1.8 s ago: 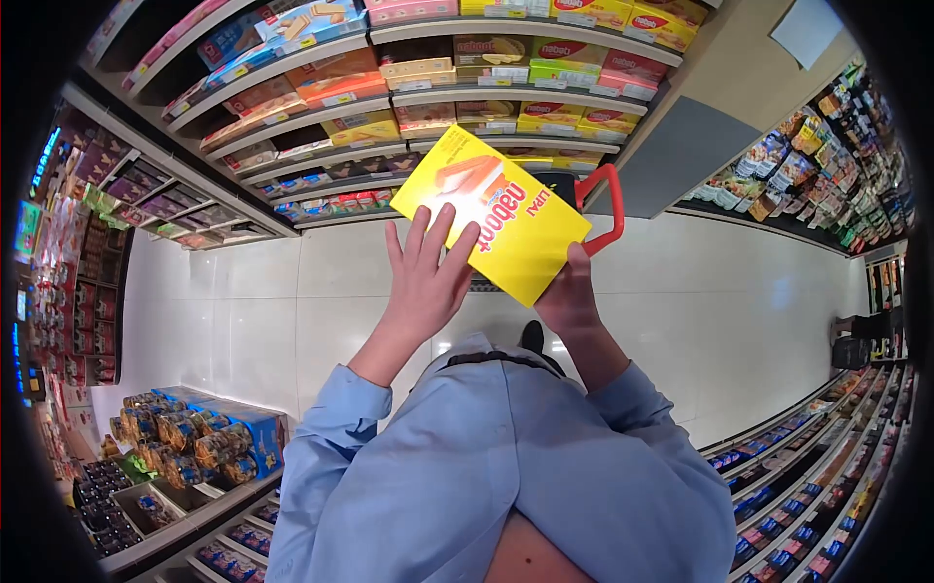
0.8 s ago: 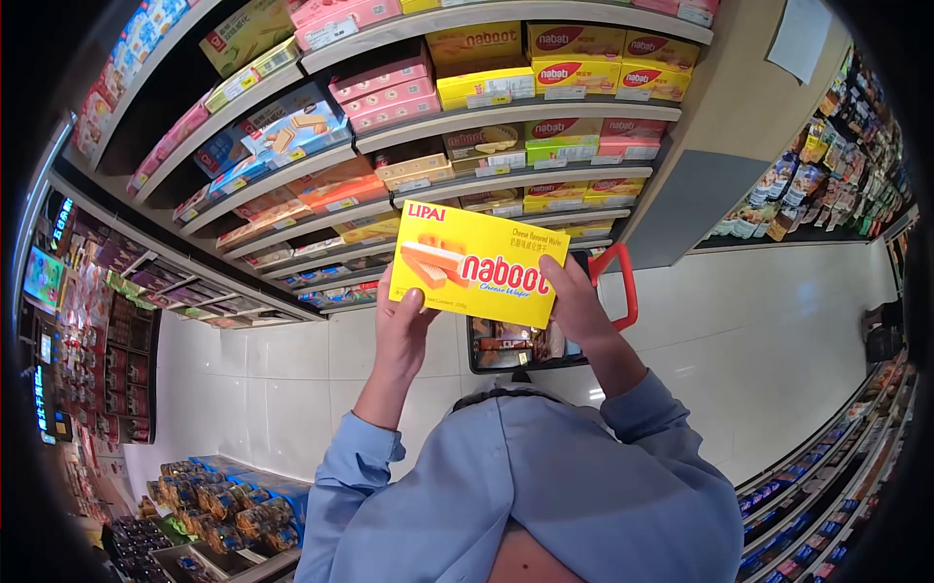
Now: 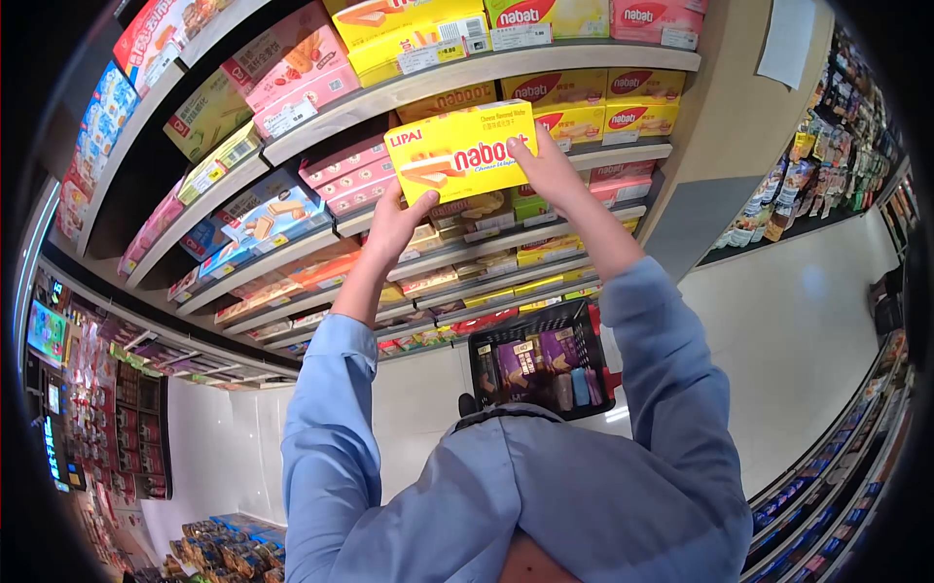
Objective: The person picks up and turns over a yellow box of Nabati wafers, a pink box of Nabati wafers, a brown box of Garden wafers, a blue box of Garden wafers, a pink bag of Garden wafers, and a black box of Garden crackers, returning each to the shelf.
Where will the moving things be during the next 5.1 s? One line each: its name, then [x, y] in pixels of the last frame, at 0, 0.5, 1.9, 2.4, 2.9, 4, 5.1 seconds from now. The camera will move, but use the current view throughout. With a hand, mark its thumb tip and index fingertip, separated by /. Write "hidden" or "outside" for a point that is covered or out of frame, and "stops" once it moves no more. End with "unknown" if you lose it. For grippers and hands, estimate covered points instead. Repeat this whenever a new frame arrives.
yellow Naboot wafer box: [463, 153] [446, 128] stops
brown Garden wafer pack: [563, 391] [563, 391] [563, 391] [563, 391] [563, 391] [559, 390] [525, 334]
left hand: [435, 195]/[427, 179] [420, 162]/[409, 140] [460, 205]/[450, 173] [412, 493]/[403, 488] [459, 448]/[454, 441] [428, 506]/[423, 500] [442, 339]/[459, 325]
right hand: [511, 144]/[514, 128] [491, 125]/[509, 97] [535, 344]/[538, 338] [590, 436]/[592, 445] [562, 376]/[570, 375] [558, 389]/[565, 389] [619, 307]/[609, 300]

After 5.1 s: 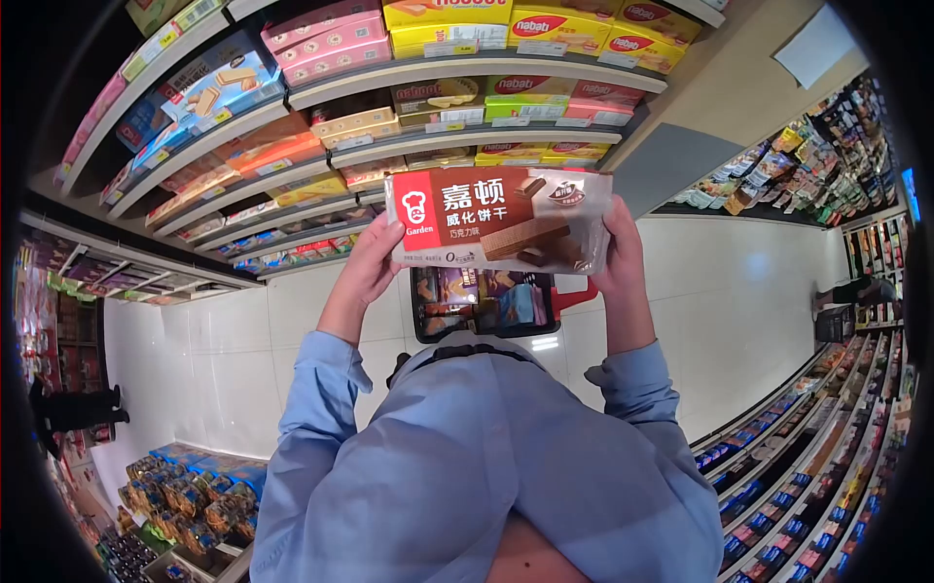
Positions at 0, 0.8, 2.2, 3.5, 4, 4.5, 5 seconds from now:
brown Garden wafer pack: [499, 220] [430, 212] [469, 189] [245, 249] [217, 280] [163, 229] [92, 186]
left hand: [398, 218]/[417, 207] [350, 227]/[354, 203] [364, 223]/[368, 192] [263, 323]/[251, 293] [180, 288]/[190, 275] [137, 243]/[143, 232] [80, 206]/[82, 195]
right hand: [608, 209]/[597, 200] [546, 189]/[536, 169] [570, 221]/[555, 177] [278, 251]/[291, 222] [238, 272]/[246, 260] [176, 202]/[183, 194] [94, 169]/[113, 157]

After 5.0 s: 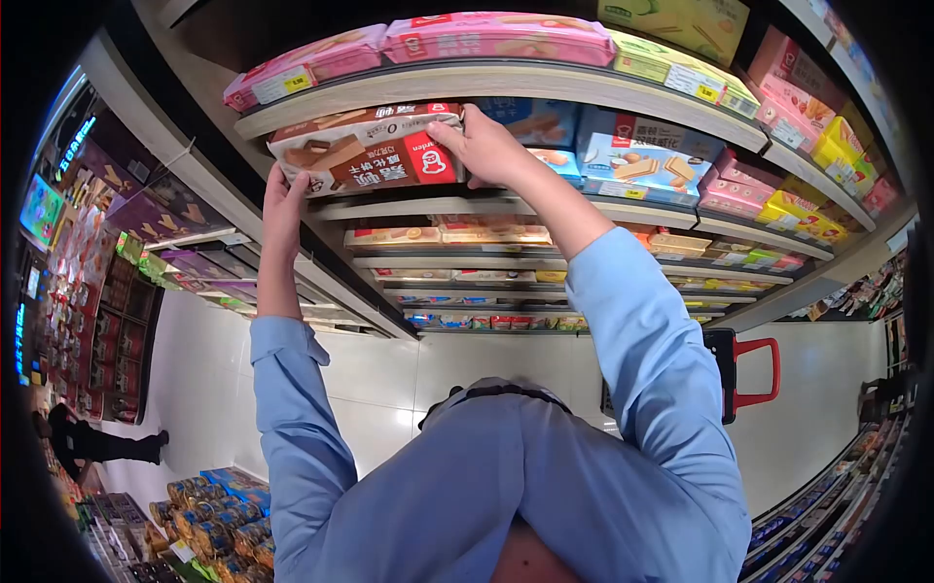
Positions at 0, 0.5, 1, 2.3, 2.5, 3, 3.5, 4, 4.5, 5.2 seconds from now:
brown Garden wafer pack: [371, 152] [356, 151] [384, 180] [381, 156] [352, 147] [343, 153] [339, 154] [346, 150] stops
blue Garden wafer pack: [528, 121] [528, 121] [528, 121] [528, 121] [528, 121] [484, 124] [481, 125] [494, 119] hidden hidden
left hand: [304, 170]/[303, 153] [301, 155]/[291, 153] [293, 166]/[298, 155] [306, 166]/[298, 149] [293, 150]/[271, 141] [330, 159]/[310, 132] [405, 148]/[395, 131] [434, 254]/[434, 217] [481, 484]/[472, 476] [559, 488]/[552, 480]
right hand: [430, 128]/[455, 134] [394, 132]/[420, 146] [416, 146]/[421, 152] [417, 149]/[425, 128] [388, 145]/[412, 145] [437, 123]/[463, 112] [479, 113]/[497, 65] [515, 180]/[515, 146] [662, 440]/[663, 446] [714, 427]/[719, 421]

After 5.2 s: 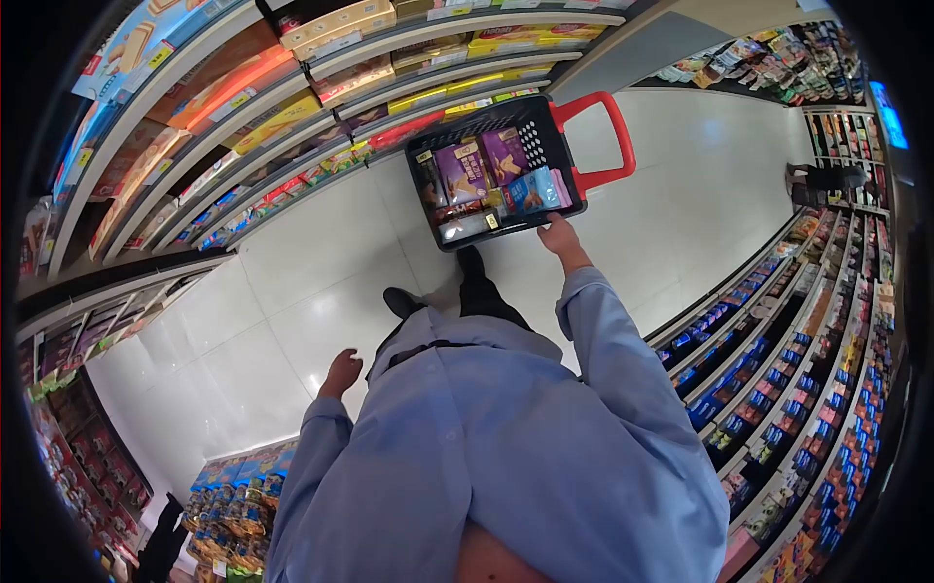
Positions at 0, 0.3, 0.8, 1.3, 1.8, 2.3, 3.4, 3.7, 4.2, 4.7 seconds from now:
blue Garden wafer pack: [531, 192] [531, 192] [531, 182] [549, 183] [559, 173] [452, 220] [302, 281] [258, 268] [204, 278] [119, 407]
black shopping basket with red handle: [493, 172] [493, 172] [493, 172] [493, 172] [493, 172] [484, 182] [332, 230] [308, 267] [274, 261] [274, 261]
left hand: [360, 359]/[355, 350] [356, 383]/[347, 378] [422, 351]/[410, 345] [439, 284]/[427, 273] [499, 206]/[487, 181] [389, 294]/[384, 260] [254, 318]/[268, 290] [202, 316]/[225, 290] [150, 333]/[163, 302] [121, 404]/[100, 376]
right hand: [539, 228]/[549, 216] [549, 196]/[561, 183] [531, 191]/[545, 175] [558, 185]/[566, 168] [642, 126]/[627, 117] [603, 152]/[601, 142] [385, 228]/[382, 208] [332, 236]/[323, 223] [281, 251]/[283, 233] [136, 339]/[141, 316]

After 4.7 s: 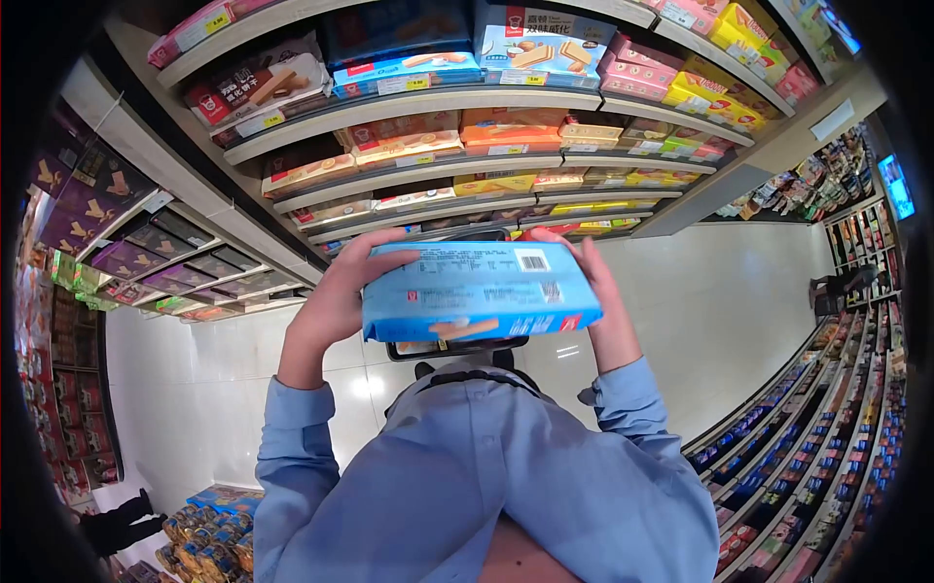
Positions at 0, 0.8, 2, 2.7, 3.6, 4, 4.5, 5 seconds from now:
blue Garden wafer pack: [479, 289] [463, 240] [444, 143] [346, 164] [348, 148] [361, 81] [396, 38] [391, 47]
blue Garden wafer pack: [398, 32] [398, 32] [398, 32] [392, 35] [393, 28] [398, 12] stops
left hand: [404, 308]/[413, 257] [381, 263]/[382, 235] [358, 158]/[368, 144] [266, 193]/[274, 171] [273, 177]/[281, 158] [293, 101]/[292, 88] [345, 58]/[325, 51] [345, 57]/[323, 42]
right hand: [584, 235]/[534, 233] [539, 238]/[556, 206] [521, 123]/[498, 119] [389, 1]/outside [400, 5]/outside [436, 60]/[448, 36] [465, 29]/[490, 13] [455, 36]/[470, 24]

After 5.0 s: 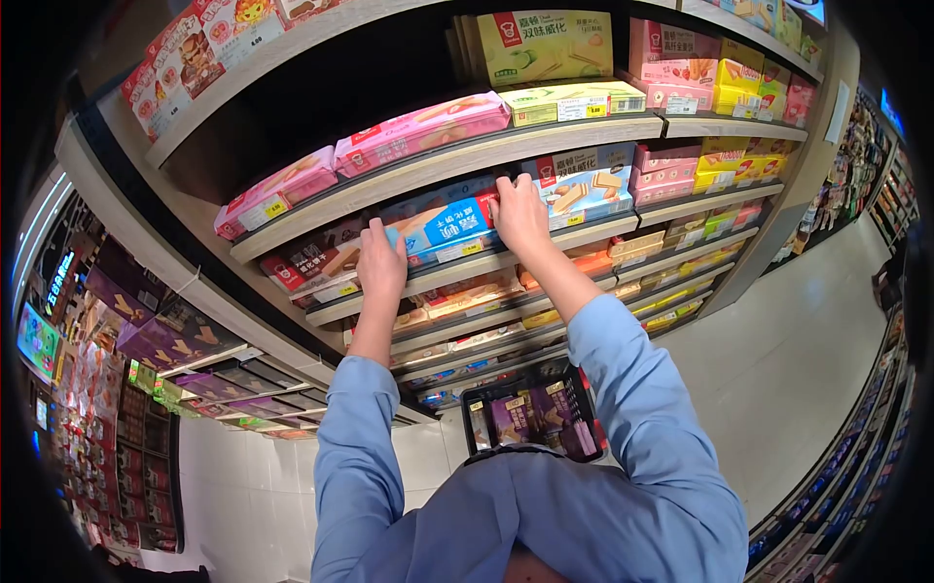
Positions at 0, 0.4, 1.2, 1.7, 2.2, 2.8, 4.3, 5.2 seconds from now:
blue Garden wafer pack: [441, 224] [443, 223] [456, 233] [459, 303] [447, 299] [453, 230] hidden hidden
pink Garden wafer pack: [582, 436] [582, 436] [582, 436] [582, 436] [582, 436] [582, 436] [570, 425] [556, 380]
left hand: [402, 238]/[379, 225] [393, 243]/[376, 219] [399, 268]/[390, 241] [400, 333]/[391, 311] [447, 333]/[463, 314] [409, 254]/[393, 230] [487, 465]/[485, 460] [493, 387]/[506, 385]
right hand: [494, 202]/[504, 188] [498, 212]/[505, 184] [498, 237]/[524, 187] [540, 288]/[523, 279] [495, 343]/[468, 351] [527, 218]/[515, 225] [563, 422]/[576, 423] [611, 368]/[601, 354]

